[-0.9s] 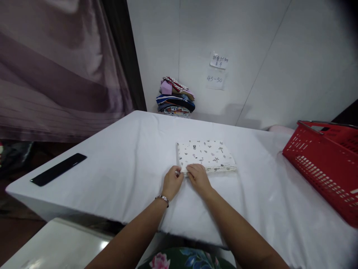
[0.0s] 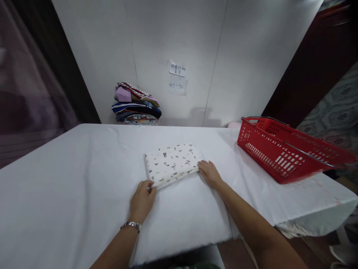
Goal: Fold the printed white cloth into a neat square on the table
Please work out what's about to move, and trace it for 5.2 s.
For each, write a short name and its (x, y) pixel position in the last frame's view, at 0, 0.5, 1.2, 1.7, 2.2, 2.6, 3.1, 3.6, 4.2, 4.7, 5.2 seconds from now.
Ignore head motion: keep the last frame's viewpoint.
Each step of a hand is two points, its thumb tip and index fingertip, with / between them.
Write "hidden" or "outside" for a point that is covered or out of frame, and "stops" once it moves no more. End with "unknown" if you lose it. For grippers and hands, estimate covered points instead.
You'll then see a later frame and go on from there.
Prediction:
left hand: (153, 188)/(154, 185) (159, 183)/(160, 178) (175, 175)/(176, 175) (180, 172)/(178, 175) (182, 170)/(181, 174) stops
right hand: (200, 170)/(196, 166) (205, 165)/(201, 163) (202, 167)/(197, 163) (200, 167)/(196, 163) (199, 167)/(195, 165) (200, 166)/(196, 166) (200, 169)/(196, 166) (202, 168)/(196, 164) (201, 167)/(197, 164) (200, 169)/(195, 164) (198, 168)/(194, 163)

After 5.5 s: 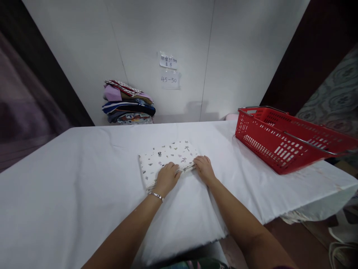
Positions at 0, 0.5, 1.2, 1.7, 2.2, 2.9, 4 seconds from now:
left hand: (179, 172)/(179, 171) (181, 175)/(180, 172) (180, 174)/(180, 172) (178, 176)/(179, 171) (174, 178)/(177, 173) (170, 179)/(171, 174) (170, 179)/(171, 175)
right hand: (196, 164)/(192, 162) (196, 166)/(192, 163) (202, 157)/(202, 163) (199, 160)/(202, 163) stops

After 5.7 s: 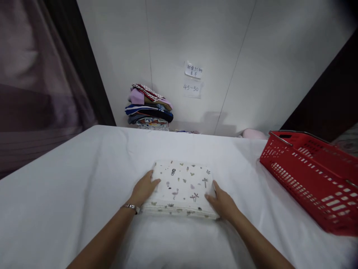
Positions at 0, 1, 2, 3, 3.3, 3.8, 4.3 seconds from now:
printed white cloth: (181, 188) (184, 190) (182, 176) (181, 173) stops
left hand: (158, 179)/(153, 171) (174, 176)/(169, 166) (158, 166)/(151, 160) (166, 190)/(169, 190) stops
right hand: (209, 195)/(214, 181) (194, 181)/(198, 170) (208, 182)/(215, 167) (190, 187)/(187, 189) (191, 189)/(188, 190) stops

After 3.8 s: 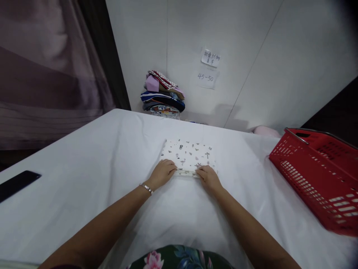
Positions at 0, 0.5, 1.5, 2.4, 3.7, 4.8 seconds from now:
left hand: (175, 169)/(178, 172) (177, 170)/(179, 170) (189, 181)/(193, 169) (177, 156)/(174, 150) (160, 166)/(164, 160) (156, 173)/(164, 165)
right hand: (198, 173)/(194, 172) (198, 173)/(194, 171) (190, 167)/(188, 159) (198, 155)/(201, 149) (214, 176)/(213, 168) (215, 181)/(210, 171)

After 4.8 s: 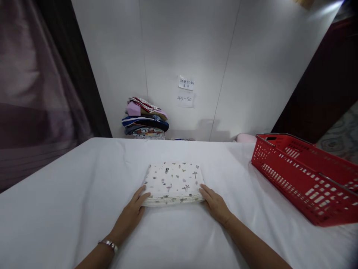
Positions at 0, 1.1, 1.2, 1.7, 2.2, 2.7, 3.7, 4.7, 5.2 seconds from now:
printed white cloth: (174, 182) (175, 214) (175, 213) (191, 199) (189, 198) (188, 200) (189, 199) (187, 195) (178, 176)
left hand: (142, 205)/(150, 194) (154, 179)/(152, 181) (155, 179)/(152, 180) (167, 183)/(165, 182) (163, 185)/(157, 178) (181, 187)/(175, 176) (176, 181)/(172, 178) (170, 179)/(171, 176) (159, 194)/(166, 190)
right hand: (206, 200)/(199, 189) (199, 181)/(197, 182) (198, 182)/(197, 180) (203, 165)/(203, 160) (197, 177)/(197, 169) (185, 174)/(188, 165) (199, 172)/(200, 168) (208, 168)/(201, 159) (204, 176)/(201, 169)

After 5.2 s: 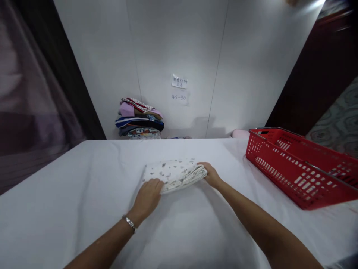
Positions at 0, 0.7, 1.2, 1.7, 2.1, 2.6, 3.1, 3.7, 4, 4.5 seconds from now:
printed white cloth: (174, 174) (173, 181) (174, 182) stops
left hand: (155, 192)/(163, 188) (200, 192)/(201, 184) (201, 189)/(199, 186) (202, 186)/(199, 181) (202, 187)/(206, 184) (204, 188)/(206, 186) (205, 190)/(208, 188) (200, 188)/(204, 178) (202, 191)/(203, 188) (199, 179)/(198, 173)
right hand: (200, 172)/(197, 165) (208, 192)/(208, 181) (206, 189)/(207, 183) (206, 189)/(207, 182) (206, 189)/(207, 181) (207, 189)/(207, 182) (207, 190)/(207, 181) (206, 187)/(206, 180) stops

